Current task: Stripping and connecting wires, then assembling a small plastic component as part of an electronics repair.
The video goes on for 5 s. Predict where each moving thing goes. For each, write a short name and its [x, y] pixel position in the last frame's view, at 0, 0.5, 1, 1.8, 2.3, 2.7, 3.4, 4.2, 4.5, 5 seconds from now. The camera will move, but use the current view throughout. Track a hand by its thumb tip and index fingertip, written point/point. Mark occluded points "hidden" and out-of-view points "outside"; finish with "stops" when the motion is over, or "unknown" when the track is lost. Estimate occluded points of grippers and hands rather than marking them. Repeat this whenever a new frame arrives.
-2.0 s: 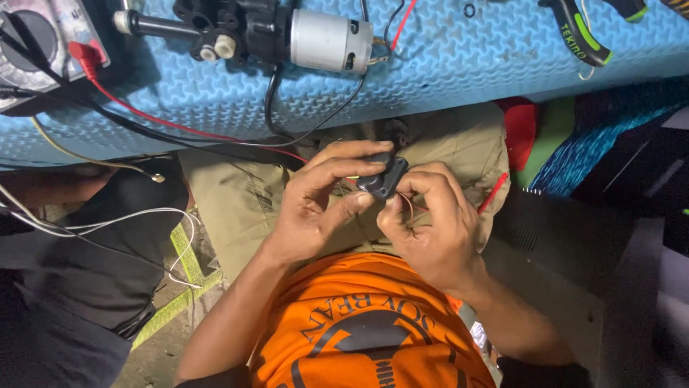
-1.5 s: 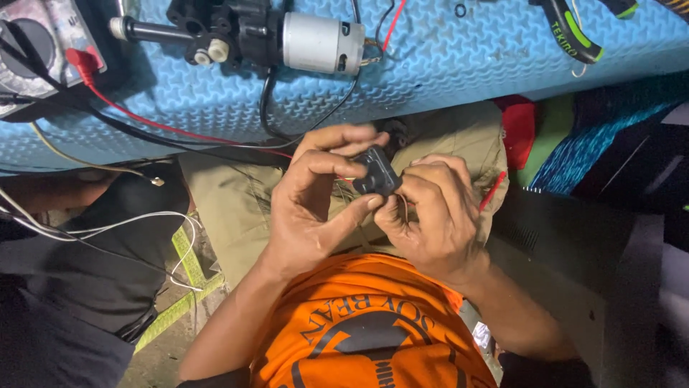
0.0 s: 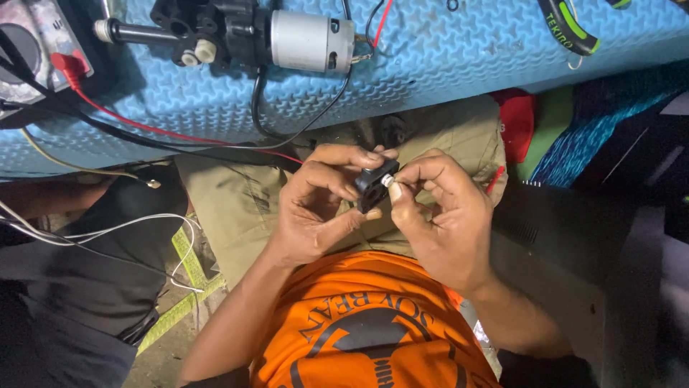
small black plastic housing with white plug: [376, 184] [385, 175] [381, 176] [382, 173] [392, 173] [392, 171] [388, 170] [378, 161] [379, 172] [383, 181]
short thin copper-brown wire: hidden [416, 201] [408, 191] hidden hidden hidden hidden [390, 173] [409, 196] [422, 189]
left hand: [371, 218]/[347, 196] [382, 199]/[381, 166] [376, 192]/[371, 164] [377, 197]/[353, 169] [380, 196]/[386, 161] [378, 198]/[384, 160] [376, 202]/[378, 168] [362, 184]/[373, 154] [362, 187]/[377, 155] [363, 194]/[375, 164]
right hand: [397, 199]/[401, 182] [396, 187]/[407, 178] [398, 187]/[413, 175] [392, 191]/[399, 179] [395, 183]/[407, 180] [392, 186]/[405, 180] [391, 202]/[402, 187] [394, 191]/[400, 161] [394, 187]/[392, 168] [403, 183]/[402, 166]

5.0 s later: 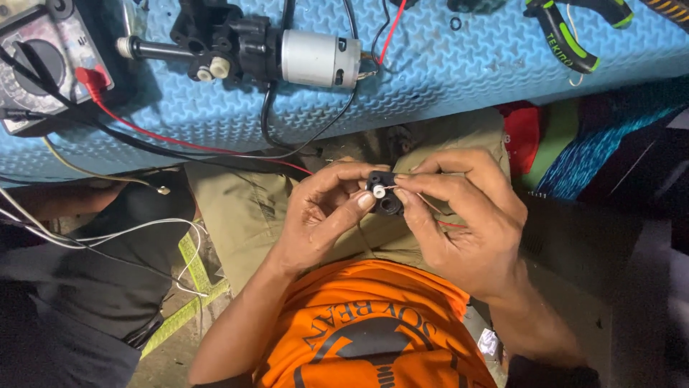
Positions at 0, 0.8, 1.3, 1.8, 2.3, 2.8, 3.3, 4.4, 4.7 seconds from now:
small black plastic housing with white plug: [385, 192] [372, 182] [361, 175] [362, 167] [356, 175] [353, 174] [337, 169] [344, 182] [346, 183]
green and black cutting pliers: [571, 22] [569, 3] [607, 87] [458, 214] [411, 210] [406, 208] [380, 287] [385, 208] [387, 208]
short thin copper-brown wire: [423, 199] [411, 202] [400, 195] [379, 167] [380, 181] [375, 182] [359, 169] [400, 161] [402, 172]
left hand: [367, 203]/[378, 175] [348, 185]/[360, 168] [336, 173]/[356, 160] [358, 197]/[343, 165] [357, 210]/[345, 182] [354, 207]/[336, 181] [337, 201]/[322, 170] [350, 216]/[331, 190] [354, 217]/[334, 193]
right hand: [405, 194]/[403, 178] [533, 37]/outside [559, 92]/[620, 30] [434, 219]/[436, 188] [416, 221]/[400, 179] [415, 214]/[399, 176] [380, 326]/[368, 273] [409, 218]/[384, 167] [410, 211]/[386, 165]

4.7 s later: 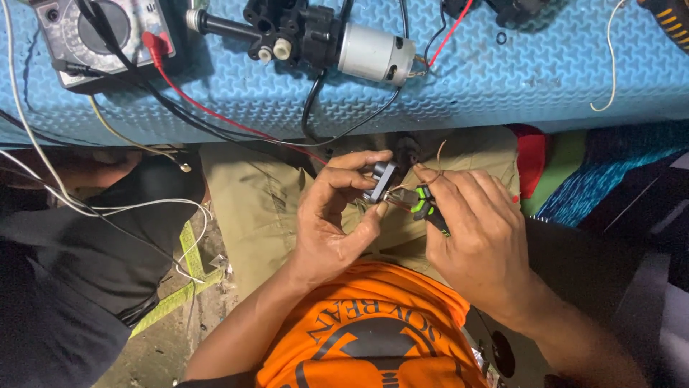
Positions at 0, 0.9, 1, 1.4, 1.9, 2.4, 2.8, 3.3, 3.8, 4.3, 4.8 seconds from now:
small black plastic housing with white plug: [380, 180] [391, 189] [391, 190] [391, 189] [395, 188] [397, 190] [393, 191] [393, 193] [389, 193] [389, 196] [394, 199]
green and black cutting pliers: [425, 206] [427, 211] [427, 212] [421, 212] [421, 211] [421, 214] [460, 212] [445, 225] [428, 234] [450, 227] [436, 223]
short thin copper-brown wire: [436, 175] [433, 167] [422, 143] [411, 153] [415, 152] [414, 157] [406, 157] [409, 197] [401, 202] [410, 226] [416, 207]
left hand: [382, 214]/[369, 188] [385, 219]/[379, 197] [384, 219]/[380, 196] [389, 206]/[383, 195] [391, 207]/[387, 197] [394, 209]/[388, 197] [394, 213]/[384, 196] [389, 216]/[379, 196] [392, 214]/[380, 198] [390, 215]/[381, 200] [393, 221]/[387, 206]
right hand: [437, 214]/[421, 166] [431, 214]/[434, 206] [430, 211]/[435, 208] [431, 203]/[430, 208] [424, 209]/[424, 212] [417, 213]/[417, 215] [423, 204]/[431, 191] [418, 194]/[421, 192] [414, 204]/[412, 205] [420, 239]/[415, 230] [410, 208]/[412, 208]

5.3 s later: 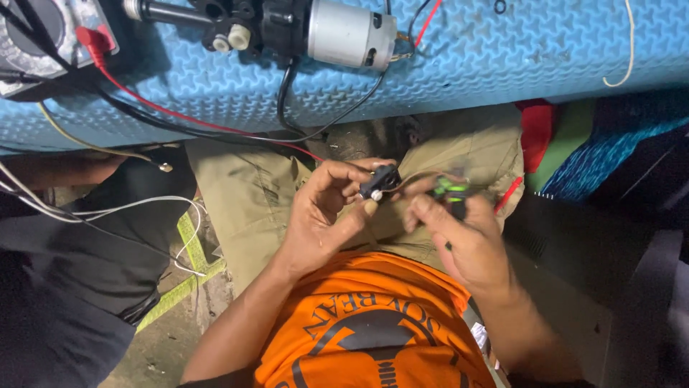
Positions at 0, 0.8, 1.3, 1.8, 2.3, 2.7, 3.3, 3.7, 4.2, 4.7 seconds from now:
small black plastic housing with white plug: [379, 182] [373, 182] [388, 190] [389, 191] [385, 191] [388, 200] [390, 194] [390, 195] [391, 197] [396, 206]
green and black cutting pliers: [452, 194] [516, 219] [425, 232] [410, 232] [474, 226] [421, 253] [416, 247] [414, 245] [419, 245] [430, 247]
left hand: [377, 207]/[368, 183] [362, 201]/[357, 174] [382, 212]/[377, 190] [391, 214]/[382, 193] [373, 215]/[363, 192] [380, 229]/[369, 206] [374, 222]/[371, 204] [377, 226]/[369, 207] [378, 227]/[368, 204] [381, 235]/[375, 205]
right hand: [420, 202]/[414, 191] [463, 183]/[483, 181] [400, 197]/[403, 192] [402, 202]/[402, 200] [452, 194]/[461, 181] [395, 225]/[404, 213] [392, 219]/[399, 209] [392, 218]/[402, 206] [392, 224]/[403, 210] [398, 237]/[411, 215]

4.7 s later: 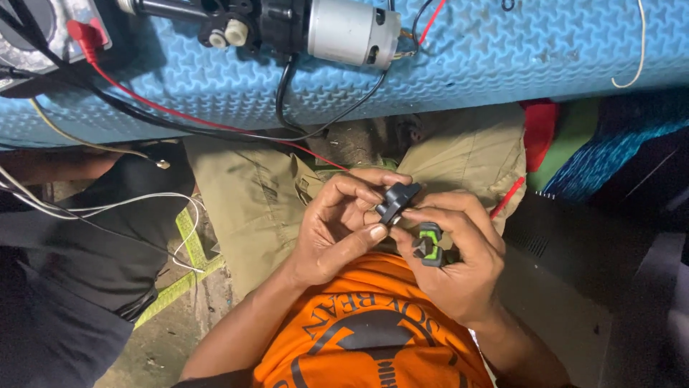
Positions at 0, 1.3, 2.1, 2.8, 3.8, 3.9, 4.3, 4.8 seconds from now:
small black plastic housing with white plug: [396, 203] [385, 202] [386, 218] [387, 226] [389, 228] [387, 226] [394, 214] [400, 217]
green and black cutting pliers: [430, 245] [436, 234] [434, 233] [434, 240] [434, 237] [431, 237] [426, 278] [421, 276]
left hand: [380, 232]/[375, 201] [384, 235]/[375, 186] [388, 238]/[380, 224] [381, 239]/[380, 218] [391, 236]/[385, 226] [383, 235]/[385, 219] [381, 247]/[397, 182] [387, 243]/[397, 176]
right hand: [397, 235]/[411, 212] [409, 235]/[409, 211] [404, 238]/[405, 219] [405, 242]/[407, 218] [404, 240]/[405, 219] [405, 239]/[405, 218] [408, 251]/[417, 245] [407, 244]/[411, 245]

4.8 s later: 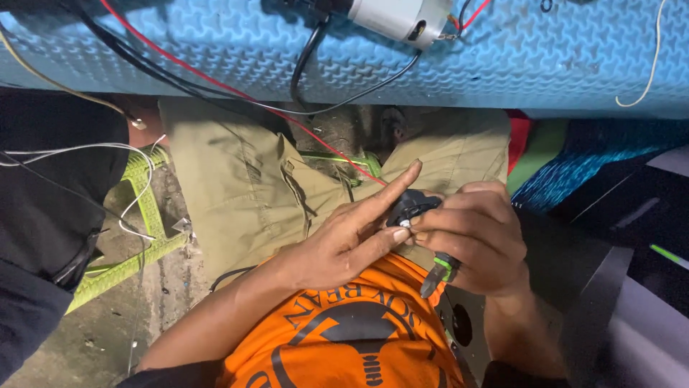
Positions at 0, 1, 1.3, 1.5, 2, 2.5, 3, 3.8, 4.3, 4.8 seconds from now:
small black plastic housing with white plug: [411, 209] [412, 213] [412, 208] [397, 182] [396, 193] [373, 202] [372, 202] [389, 212] stops
green and black cutting pliers: [440, 271] [438, 275] [441, 272] [526, 237] outside outside [687, 9] [669, 23] stops
left hand: [395, 235]/[415, 167] [401, 230]/[428, 196] [399, 227]/[420, 186] [388, 207]/[403, 149] [361, 190]/[412, 176] [337, 154]/[402, 216] [346, 149]/[398, 222] [379, 168]/[418, 210] [378, 169]/[412, 224] [380, 167]/[414, 218]
right hand: [414, 238]/[419, 239] [401, 234]/[423, 242] [405, 228]/[426, 236] [486, 198]/[501, 199] [631, 24]/outside [609, 18]/outside [648, 8]/outside [417, 220]/[404, 191] [413, 220]/[404, 194] [410, 216]/[404, 198]

